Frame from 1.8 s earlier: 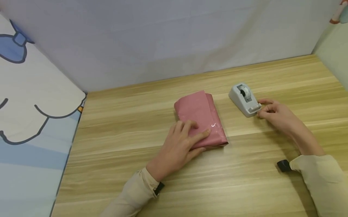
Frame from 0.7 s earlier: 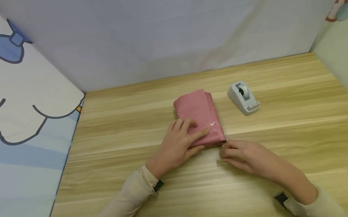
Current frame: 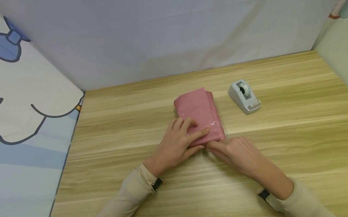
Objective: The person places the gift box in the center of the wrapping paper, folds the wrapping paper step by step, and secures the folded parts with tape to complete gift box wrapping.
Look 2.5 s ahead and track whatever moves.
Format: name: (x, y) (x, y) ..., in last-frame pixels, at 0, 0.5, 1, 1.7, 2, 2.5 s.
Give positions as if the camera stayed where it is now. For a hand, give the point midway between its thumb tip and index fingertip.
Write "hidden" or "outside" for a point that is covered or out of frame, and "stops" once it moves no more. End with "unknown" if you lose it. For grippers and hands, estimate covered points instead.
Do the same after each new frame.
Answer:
right hand: (206, 148) (204, 148) (205, 146) (215, 143) (216, 144) unknown

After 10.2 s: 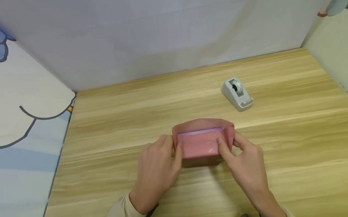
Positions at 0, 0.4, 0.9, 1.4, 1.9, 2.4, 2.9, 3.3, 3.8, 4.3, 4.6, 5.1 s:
gift box in pink wrapping paper: (202, 143) (203, 144) (203, 143) (202, 142) (200, 142) (200, 141) (201, 140) (199, 138) stops
left hand: (173, 147) (172, 138) (177, 138) (177, 145) (179, 141) (204, 149) (210, 146) (211, 138) (206, 138) (206, 143) (206, 143) (203, 141)
right hand: (215, 140) (215, 142) (215, 136) (221, 134) (221, 139) (221, 137) (222, 135) (218, 131) (221, 136) (218, 139) (214, 140) (216, 144)

